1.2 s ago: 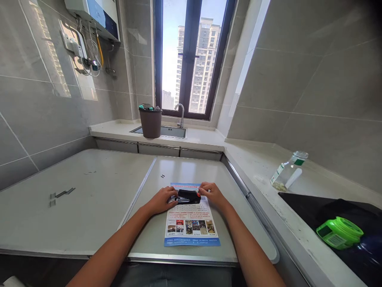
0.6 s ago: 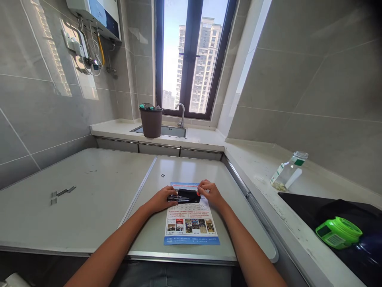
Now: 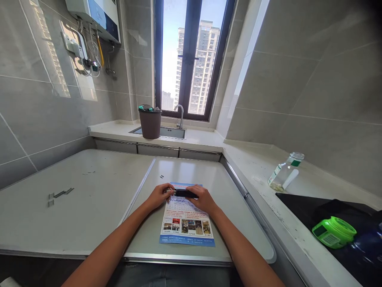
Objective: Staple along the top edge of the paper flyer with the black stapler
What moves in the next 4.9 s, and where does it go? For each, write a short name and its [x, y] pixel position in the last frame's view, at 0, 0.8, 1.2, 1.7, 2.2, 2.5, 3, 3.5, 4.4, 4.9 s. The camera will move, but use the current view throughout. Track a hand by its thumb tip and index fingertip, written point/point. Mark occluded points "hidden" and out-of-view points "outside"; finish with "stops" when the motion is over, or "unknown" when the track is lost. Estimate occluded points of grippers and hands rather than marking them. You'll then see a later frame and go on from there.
left hand: [175, 191]/[175, 192] [170, 188]/[172, 188] [169, 184]/[169, 187] [169, 183]/[171, 182] [177, 203]/[176, 201] [176, 202]/[179, 196] [174, 204]/[182, 191] [172, 205]/[181, 189] [173, 195]/[178, 184] [167, 182]/[167, 182]
right hand: [187, 198]/[185, 191] [185, 198]/[176, 198] [191, 191]/[186, 186] [188, 200]/[188, 194] [176, 204]/[173, 201] [182, 199]/[176, 199] [184, 196]/[180, 194] [184, 195]/[179, 191] [200, 181]/[197, 180] [214, 185]/[212, 185]

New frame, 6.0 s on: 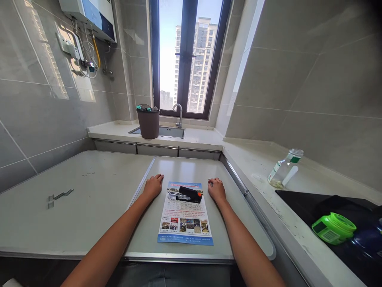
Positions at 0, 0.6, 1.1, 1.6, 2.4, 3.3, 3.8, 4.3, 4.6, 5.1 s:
black stapler: [189, 195] [189, 195] [189, 195] [188, 195] [187, 193] [186, 193] [186, 194] [187, 195] [183, 199] [196, 181]
pair of short staple strips: [161, 176] [164, 180] [167, 185] hidden hidden hidden hidden hidden hidden hidden
left hand: [160, 181]/[164, 177] [163, 186]/[165, 188] [166, 188]/[169, 186] [172, 191]/[175, 191] [175, 193]/[178, 192] [175, 194]/[178, 194] [175, 195]/[177, 195] [172, 197]/[173, 196] [177, 200]/[176, 196] [172, 190]/[173, 185]
right hand: [211, 184]/[208, 183] [211, 184]/[208, 183] [211, 183]/[208, 181] [190, 190]/[187, 185] [186, 197]/[182, 187] [186, 197]/[182, 187] [186, 197]/[182, 187] [185, 199]/[182, 189] [182, 202]/[178, 194] [198, 183]/[195, 175]

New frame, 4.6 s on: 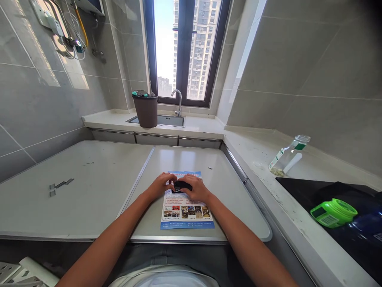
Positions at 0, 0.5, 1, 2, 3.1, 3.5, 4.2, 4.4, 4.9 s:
black stapler: [182, 187] [195, 169] [207, 171] [202, 172] [204, 172] [206, 170] [189, 183] [206, 183] [163, 182]
blue and white paper flyer: [186, 200] [186, 200] [185, 200] [185, 203] [185, 203] [185, 203] [194, 201] [210, 201] [214, 202]
left hand: [176, 187]/[176, 183] [172, 178]/[173, 174] [171, 183]/[174, 179] [172, 185]/[175, 180] [172, 186]/[175, 181] [171, 185]/[174, 181] [165, 173]/[167, 175] [166, 174]/[166, 176] [162, 172]/[164, 174]
right hand: [181, 190]/[177, 182] [197, 171]/[194, 163] [211, 173]/[206, 166] [206, 173]/[196, 166] [203, 179]/[194, 171] [212, 175]/[207, 165] [194, 188]/[190, 179] [210, 187]/[206, 178] [213, 169]/[213, 169]

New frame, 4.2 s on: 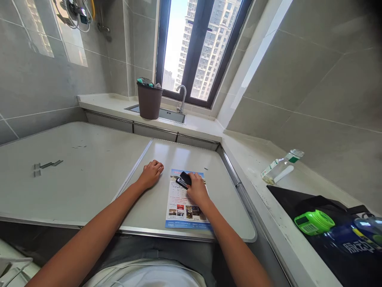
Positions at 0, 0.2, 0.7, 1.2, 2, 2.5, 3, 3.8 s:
black stapler: [185, 180] [201, 182] [159, 177] [159, 177] [159, 177] [159, 177] [159, 177] [176, 178]
blue and white paper flyer: [187, 199] [203, 200] [206, 202] [206, 202] [160, 193] [159, 193] [159, 193] [178, 197]
left hand: [162, 167]/[163, 170] [163, 169]/[163, 171] [160, 166]/[161, 169] [158, 165]/[159, 167] [143, 162]/[144, 164] [144, 165]/[145, 166] [147, 166]/[145, 165] [167, 181]/[170, 176]
right hand: [190, 186]/[186, 177] [204, 186]/[202, 178] [210, 170]/[209, 170] [201, 172]/[200, 168] [177, 160]/[176, 165] [209, 172]/[207, 176] [174, 171]/[171, 169] [176, 184]/[176, 175]

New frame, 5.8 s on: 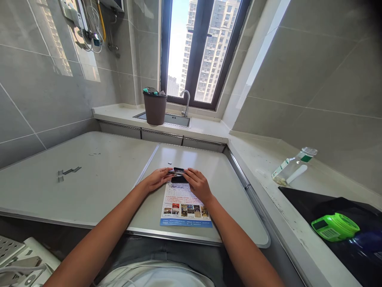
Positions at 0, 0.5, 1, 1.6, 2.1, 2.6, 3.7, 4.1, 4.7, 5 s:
black stapler: [181, 175] [189, 173] [186, 182] [185, 180] [187, 182] [187, 182] [183, 183] [183, 182] [185, 182] [188, 182]
left hand: [171, 168]/[173, 170] [165, 164]/[167, 165] [175, 173]/[174, 176] [176, 184]/[179, 186] [171, 170]/[171, 175] [168, 170]/[171, 165] [169, 172]/[171, 173] [173, 182]/[175, 182] stops
right hand: [191, 180]/[180, 175] [191, 178]/[191, 173] [188, 181]/[187, 177] [184, 183]/[178, 181] [211, 173]/[210, 174] [212, 174]/[210, 169] [182, 186]/[181, 177] [183, 186]/[182, 177] [184, 185]/[183, 178] [185, 186]/[186, 179]

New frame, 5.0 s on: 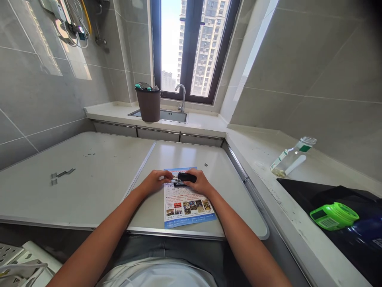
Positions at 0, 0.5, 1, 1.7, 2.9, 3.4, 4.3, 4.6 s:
black stapler: [186, 179] [189, 170] [205, 168] [200, 168] [201, 169] [200, 166] [181, 183] [204, 184]
blue and white paper flyer: [187, 197] [187, 197] [182, 198] [182, 198] [182, 198] [182, 198] [185, 200] [207, 200]
left hand: [170, 180]/[173, 179] [172, 177]/[173, 173] [169, 179]/[172, 174] [169, 180]/[172, 175] [170, 180]/[172, 176] [169, 179]/[172, 176] [163, 170]/[167, 170] [163, 170]/[167, 172]
right hand: [183, 183]/[183, 175] [187, 173]/[188, 167] [207, 170]/[204, 162] [200, 168]/[194, 162] [200, 170]/[192, 166] [205, 172]/[198, 161] [186, 188]/[186, 184] [204, 188]/[208, 185]

